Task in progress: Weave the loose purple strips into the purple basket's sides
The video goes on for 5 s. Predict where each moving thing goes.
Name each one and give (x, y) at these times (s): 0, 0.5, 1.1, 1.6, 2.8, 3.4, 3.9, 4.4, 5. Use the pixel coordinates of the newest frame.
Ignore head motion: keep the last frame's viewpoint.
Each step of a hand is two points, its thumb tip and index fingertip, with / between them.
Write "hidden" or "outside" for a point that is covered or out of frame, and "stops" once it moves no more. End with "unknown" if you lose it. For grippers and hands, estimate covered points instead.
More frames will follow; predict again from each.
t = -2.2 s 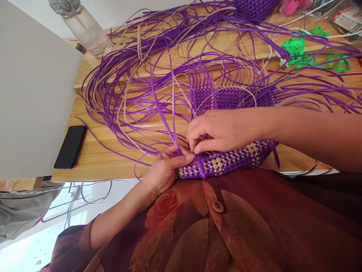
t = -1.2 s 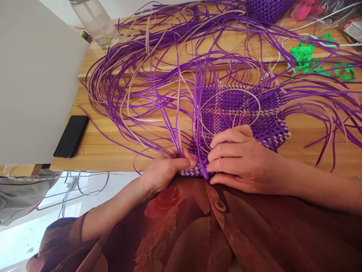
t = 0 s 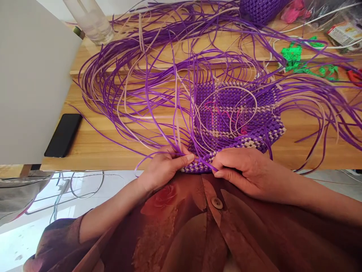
purple and beige partly woven basket with loose strip ends: (235, 125) (235, 125) (231, 132) (227, 132) (235, 128) (234, 122) (235, 123) (219, 137) (231, 116)
left hand: (198, 157)/(194, 161) (202, 158)/(198, 155) (201, 154)/(195, 153) (205, 145)/(197, 149) (214, 123)/(214, 125) (239, 93)/(233, 94) (214, 118)/(201, 117) (207, 112)/(194, 124) (262, 74)/(252, 73)
right hand: (217, 173)/(220, 178) (207, 166)/(216, 171) (194, 111)/(203, 114) (199, 85)/(208, 89) (239, 123)/(248, 139) (258, 121)/(270, 132) (267, 122)/(276, 133) (242, 126)/(250, 132) (278, 98)/(267, 115)

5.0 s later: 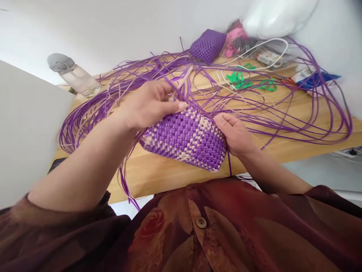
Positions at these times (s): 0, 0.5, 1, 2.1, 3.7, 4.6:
purple and beige partly woven basket with loose strip ends: (186, 136) (190, 119) (187, 135) (170, 147) (179, 159) (180, 158)
left hand: (189, 107)/(188, 105) (212, 83)/(208, 81) unknown
right hand: (213, 118)/(216, 129) (243, 104)/(221, 114) (225, 157)/(220, 140) (228, 160)/(221, 159) (148, 168)/(147, 166) unknown

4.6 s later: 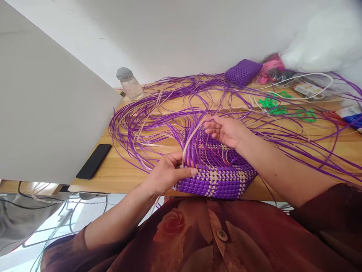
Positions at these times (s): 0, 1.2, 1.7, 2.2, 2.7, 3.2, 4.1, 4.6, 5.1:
purple and beige partly woven basket with loose strip ends: (215, 166) (214, 160) (215, 166) (214, 166) (214, 166) (214, 165) (210, 162) (209, 159) (211, 159)

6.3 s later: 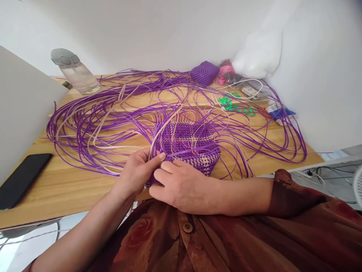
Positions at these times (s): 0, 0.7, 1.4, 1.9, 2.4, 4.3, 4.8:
purple and beige partly woven basket with loose strip ends: (187, 151) (187, 150) (177, 157) (181, 156) (177, 155) (182, 157) (181, 154)
left hand: (169, 155)/(164, 161) (167, 152)/(161, 159) (166, 151)/(165, 155) (168, 160)/(166, 159) (165, 157)/(164, 157) (169, 163)/(166, 165) (165, 164)/(166, 162)
right hand: (159, 189)/(160, 189) (154, 190)/(153, 187) (165, 147)/(168, 149) unknown

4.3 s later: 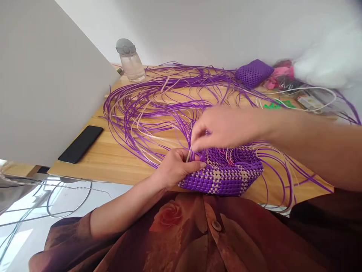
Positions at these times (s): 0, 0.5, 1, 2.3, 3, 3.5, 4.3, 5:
purple and beige partly woven basket with loose strip ends: (222, 162) (223, 160) (224, 159) (225, 155) (226, 156) (227, 156) (222, 161) (219, 158)
left hand: (208, 165)/(202, 165) (204, 165)/(202, 163) (202, 167)/(199, 163) (196, 174)/(189, 174) (199, 179)/(196, 177) (200, 172)/(196, 175) (201, 167)/(197, 174) (197, 174)/(193, 166)

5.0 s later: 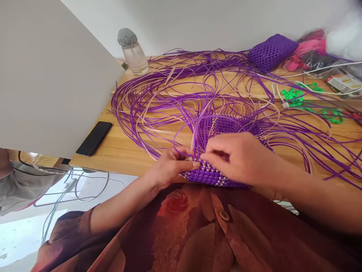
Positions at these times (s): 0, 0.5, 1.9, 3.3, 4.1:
purple and beige partly woven basket with loose strip ends: (225, 151) (236, 150) (237, 148) (226, 158) (232, 149)
left hand: (201, 168)/(197, 160) (207, 167)/(203, 156) (216, 165)/(206, 161) (209, 162)/(196, 155) (206, 159)/(205, 166)
right hand: (204, 153)/(210, 158) (201, 160)/(200, 156) (213, 178)/(195, 147) (206, 144)/(207, 148) (212, 166)/(214, 171)

